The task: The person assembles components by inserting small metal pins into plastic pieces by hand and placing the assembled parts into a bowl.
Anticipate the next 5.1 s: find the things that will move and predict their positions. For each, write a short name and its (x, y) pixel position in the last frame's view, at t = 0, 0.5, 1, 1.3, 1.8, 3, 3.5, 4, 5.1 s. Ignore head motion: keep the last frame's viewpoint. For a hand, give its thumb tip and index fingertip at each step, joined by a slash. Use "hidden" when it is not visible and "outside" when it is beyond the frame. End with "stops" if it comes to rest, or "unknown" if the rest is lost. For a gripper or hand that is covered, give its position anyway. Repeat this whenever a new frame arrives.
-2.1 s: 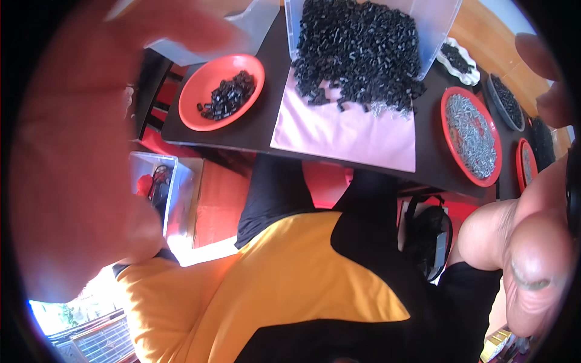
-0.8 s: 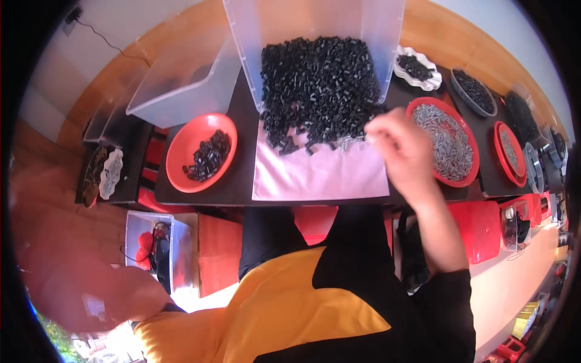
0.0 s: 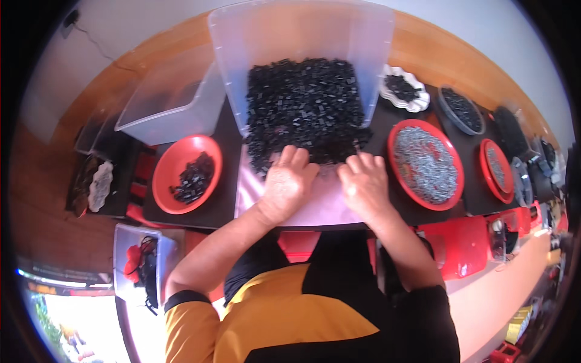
small black plastic piece: hidden hidden hidden hidden hidden (310, 198) (298, 198) (297, 198) (297, 194)
small metal pin: hidden hidden (356, 171) (355, 167) (328, 170) hidden hidden hidden hidden
left hand: (307, 177)/(316, 170) (311, 183)/(309, 178) (337, 185)/(336, 179) (338, 177)/(336, 172) (324, 175)/(321, 177) (304, 199)/(308, 199) (295, 200)/(302, 202) (294, 205)/(298, 201) (293, 196)/(298, 193)
right hand: (345, 178)/(347, 177) (346, 181)/(346, 177) (363, 178)/(365, 173) (362, 173)/(362, 165) (332, 174)/(334, 168) (313, 199)/(310, 193) (302, 197)/(297, 192) (298, 152)/(295, 151) (302, 188)/(301, 185)

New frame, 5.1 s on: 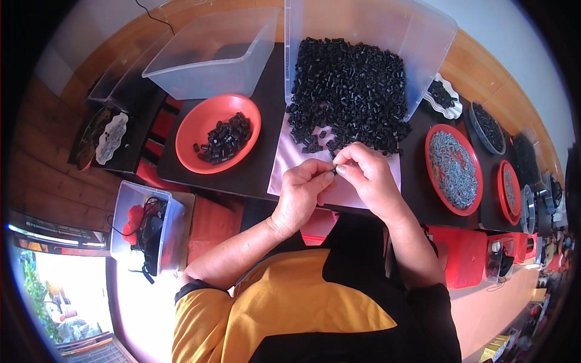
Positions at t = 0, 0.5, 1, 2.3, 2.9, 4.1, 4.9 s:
right hand: (341, 167)/(341, 164) (349, 168)/(342, 161) (348, 169)/(341, 162) (350, 169)/(340, 159) (351, 171)/(343, 167) (346, 179)/(337, 173) (332, 181)/(324, 170)

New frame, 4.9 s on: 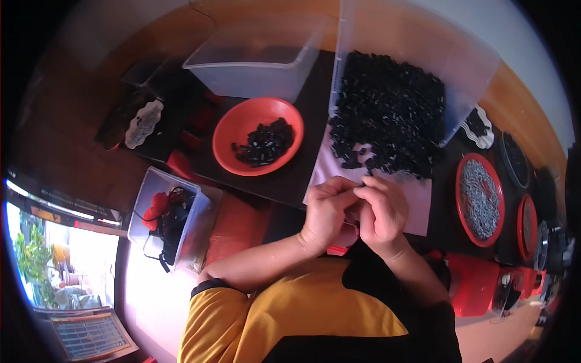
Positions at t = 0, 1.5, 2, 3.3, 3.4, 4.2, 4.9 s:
small black plastic piece: (361, 185) (345, 189) (270, 126) hidden hidden hidden hidden
small metal pin: hidden hidden hidden (420, 185) (419, 186) (425, 185) (402, 178)
left hand: (356, 191)/(361, 191) (337, 194)/(344, 190) (272, 129)/(271, 122) (393, 182)/(400, 179) (394, 181)/(401, 179) (405, 178)/(408, 177) (396, 184)/(400, 171)
right hand: (368, 199)/(363, 188) (341, 202)/(342, 190) (392, 184)/(390, 167) (423, 193)/(426, 188) (423, 193)/(426, 188) (428, 193)/(430, 188) (404, 177)/(403, 171)

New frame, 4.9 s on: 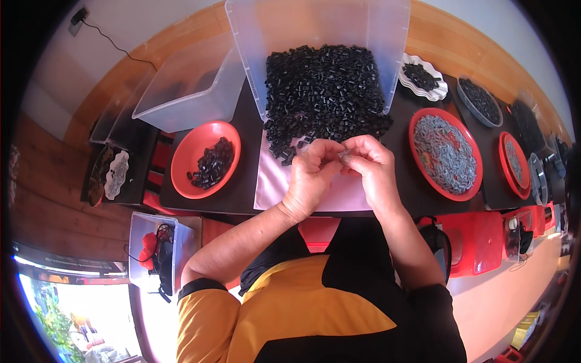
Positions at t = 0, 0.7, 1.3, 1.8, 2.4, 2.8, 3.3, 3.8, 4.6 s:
small metal pin: (344, 157) (348, 157) (348, 157) (356, 160) (357, 165) (344, 166) (330, 173) (324, 170) hidden
left hand: (341, 165)/(341, 151) (344, 166)/(342, 153) (343, 162)/(343, 148) (333, 163)/(333, 150) (305, 167)/(309, 161) (313, 172)/(316, 165) (319, 175)/(320, 170) (319, 177)/(320, 173) (302, 168)/(311, 170)
right hand: (345, 156)/(343, 150) (353, 159)/(354, 146) (353, 159)/(355, 149) (364, 156)/(371, 142) (367, 156)/(373, 141) (353, 160)/(359, 144) (336, 169)/(337, 151) (327, 173)/(329, 156) (312, 173)/(312, 165)

